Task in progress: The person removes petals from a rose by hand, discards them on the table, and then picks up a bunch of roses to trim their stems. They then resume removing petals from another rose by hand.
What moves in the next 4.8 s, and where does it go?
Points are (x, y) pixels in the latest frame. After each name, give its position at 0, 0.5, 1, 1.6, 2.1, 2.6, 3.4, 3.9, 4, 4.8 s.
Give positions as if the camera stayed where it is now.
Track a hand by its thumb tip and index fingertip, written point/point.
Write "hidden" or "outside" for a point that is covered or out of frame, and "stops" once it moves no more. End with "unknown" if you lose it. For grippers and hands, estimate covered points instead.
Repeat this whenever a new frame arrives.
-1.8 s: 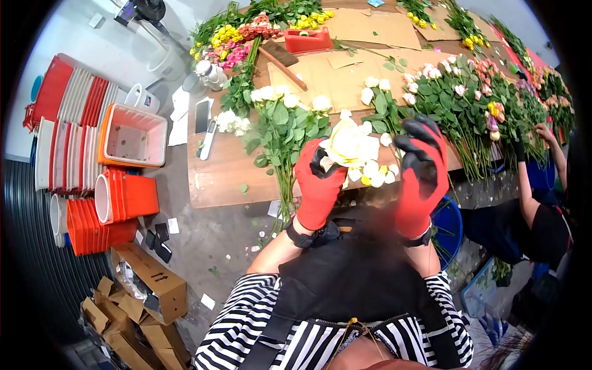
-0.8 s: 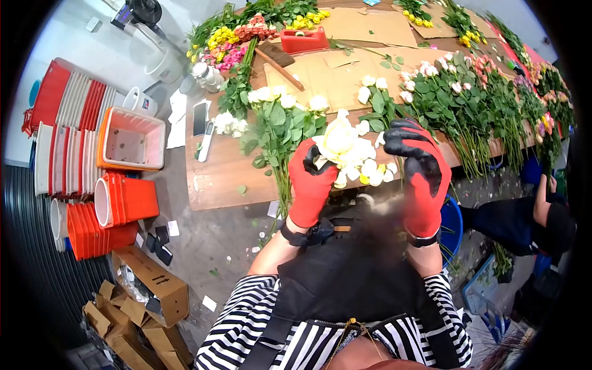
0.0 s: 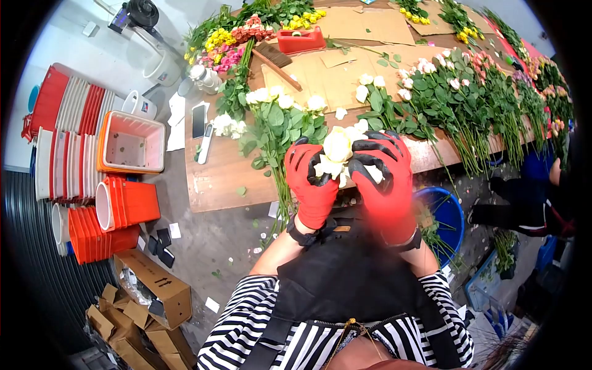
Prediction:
cream rose: (337, 150) (330, 147) (338, 147) (334, 149) (316, 147) (290, 109) hidden hidden hidden hidden
cream rose: hidden hidden hidden hidden hidden hidden hidden (306, 104) (313, 100) (328, 139)
left hand: (334, 164)/(321, 150) (336, 163)/(328, 149) (347, 166)/(343, 147) (339, 167)/(340, 149) (315, 156)/(321, 147) (291, 142)/(290, 126) (291, 178)/(280, 168) (307, 179)/(305, 165) (312, 177)/(306, 158) (323, 156)/(322, 144)
right hand: (348, 176)/(359, 157) (357, 172)/(361, 155) (358, 156)/(368, 139) (387, 165)/(384, 146) (381, 149)/(380, 132) (393, 180)/(391, 164) (374, 163)/(381, 153) (311, 155)/(309, 142) (314, 145)/(314, 133) (371, 170)/(379, 143)

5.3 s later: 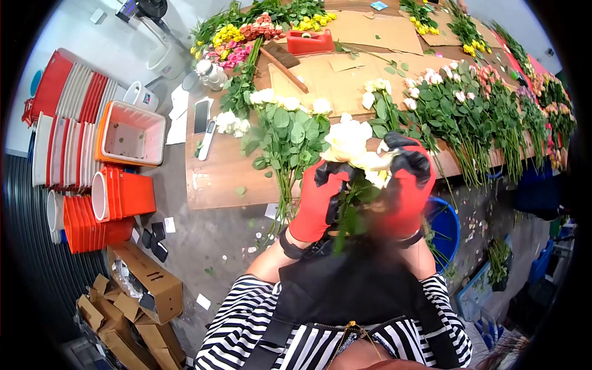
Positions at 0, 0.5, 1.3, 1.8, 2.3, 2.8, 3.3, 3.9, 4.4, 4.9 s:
left hand: (341, 178)/(338, 161) (352, 185)/(337, 160) (354, 181)/(341, 158) (348, 173)/(335, 155) (351, 175)/(334, 157) (348, 175)/(333, 153) (351, 175)/(346, 156) (355, 179)/(340, 159) (342, 175)/(343, 162) (351, 173)/(340, 155)
right hand: (394, 171)/(398, 150) (377, 174)/(388, 152) (373, 178)/(386, 153) (401, 167)/(407, 142) (380, 175)/(387, 156) (367, 177)/(383, 155) (387, 189)/(399, 177) (378, 172)/(389, 152) (391, 183)/(403, 150) (368, 174)/(382, 153)

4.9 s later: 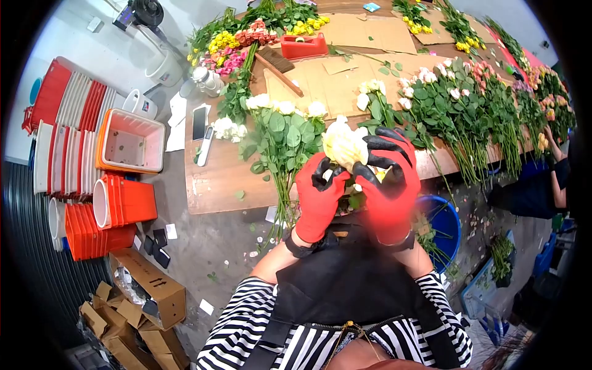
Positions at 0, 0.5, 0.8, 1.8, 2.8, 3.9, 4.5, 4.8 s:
cream rose: (344, 151) (331, 146) (345, 150) (345, 90) hidden hidden hidden hidden
pile of loose white petals: (359, 181) (359, 181) (359, 181) (359, 181) (371, 167) hidden hidden hidden
left hand: (343, 173)/(331, 156) (325, 168)/(319, 152) (330, 171)/(328, 155) (303, 155)/(295, 144) (360, 190)/(361, 173) (281, 197)/(274, 190) (293, 190)/(282, 181) (291, 147)/(283, 134)
right hand: (357, 172)/(370, 151) (404, 177)/(401, 159) (372, 163)/(378, 130) (394, 175)/(396, 162) (363, 195)/(364, 180) (327, 186)/(325, 179) (326, 168)/(325, 160) (357, 197)/(353, 185)

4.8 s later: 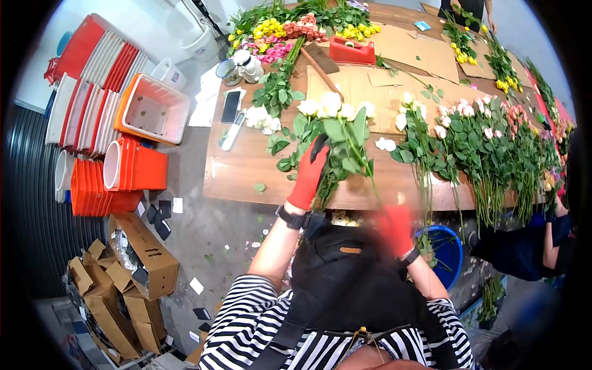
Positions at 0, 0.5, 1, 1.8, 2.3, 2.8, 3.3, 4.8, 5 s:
cream rose: (355, 143) (364, 168) (381, 191) (390, 196) (384, 184) (381, 178) (381, 178) (389, 181) (394, 183)
left hand: (330, 157)/(324, 141) (372, 184)/(373, 168) (384, 217)/(383, 194) (378, 216)/(385, 198) (387, 206)/(380, 187) (388, 203)/(381, 181) (394, 204)/(380, 184) (380, 198)/(380, 183) (387, 201)/(389, 189)
right hand: (381, 218)/(381, 207) (405, 215)/(415, 194) (399, 211)/(418, 180) (431, 204)/(430, 186) (414, 210)/(430, 185) (437, 202)/(439, 179) (408, 202)/(422, 184) (415, 199)/(427, 180) (427, 194)/(426, 178)

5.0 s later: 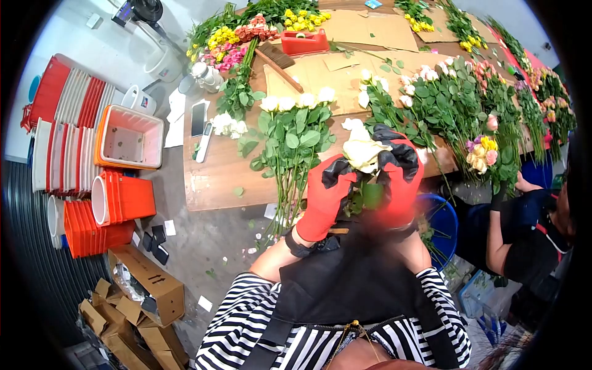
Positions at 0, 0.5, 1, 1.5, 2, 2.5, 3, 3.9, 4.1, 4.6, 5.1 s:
cream rose: (363, 157) (345, 151) (355, 178) (324, 196) (268, 134) (376, 110) hidden hidden hidden hidden hidden
cream rose: hidden hidden hidden hidden hidden hidden (301, 128) (323, 132) (332, 144) (348, 157) (353, 165)
left hand: (348, 172)/(349, 160) (331, 169)/(330, 153) (342, 190)/(351, 169) (321, 198)/(334, 207) (250, 127)/(256, 110) (309, 191)/(300, 181) (303, 184)/(296, 174) (322, 163)/(326, 150) (325, 173)/(327, 158) (334, 181)/(331, 161) (340, 189)/(339, 163)
right hand: (386, 156)/(383, 140) (416, 175)/(405, 158) (377, 166)/(373, 144) (370, 179)/(365, 163) (355, 203)/(355, 171) (381, 170)/(391, 155) (325, 163)/(328, 150) (364, 197)/(361, 180) (370, 196)/(374, 174) (376, 170)/(390, 149) (390, 186)/(396, 144)

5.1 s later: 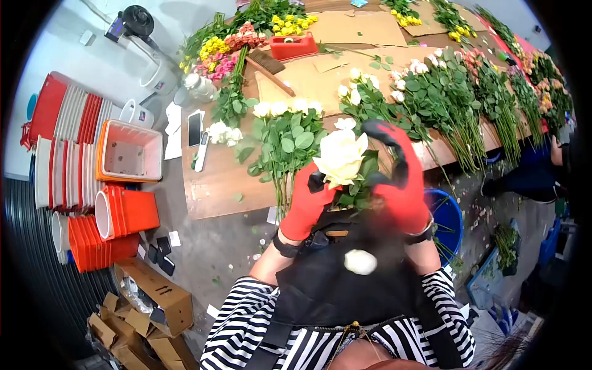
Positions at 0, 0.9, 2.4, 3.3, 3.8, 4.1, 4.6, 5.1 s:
cream rose: (341, 162) (327, 151) (328, 146) (324, 141) (331, 142) stops
left hand: (330, 186)/(327, 160) (324, 176)/(324, 157) (332, 167)/(326, 147) (327, 163)/(322, 145) (336, 168)/(326, 144) (326, 159)/(305, 147) (329, 164)/(312, 152) (322, 161)/(310, 154)
right hand: (374, 177)/(378, 135) (385, 168)/(380, 144) (388, 150)/(385, 131) (375, 153)/(380, 131) (360, 152)/(367, 130) (369, 151)/(379, 125) (335, 160)/(347, 139) (334, 166)/(349, 143)

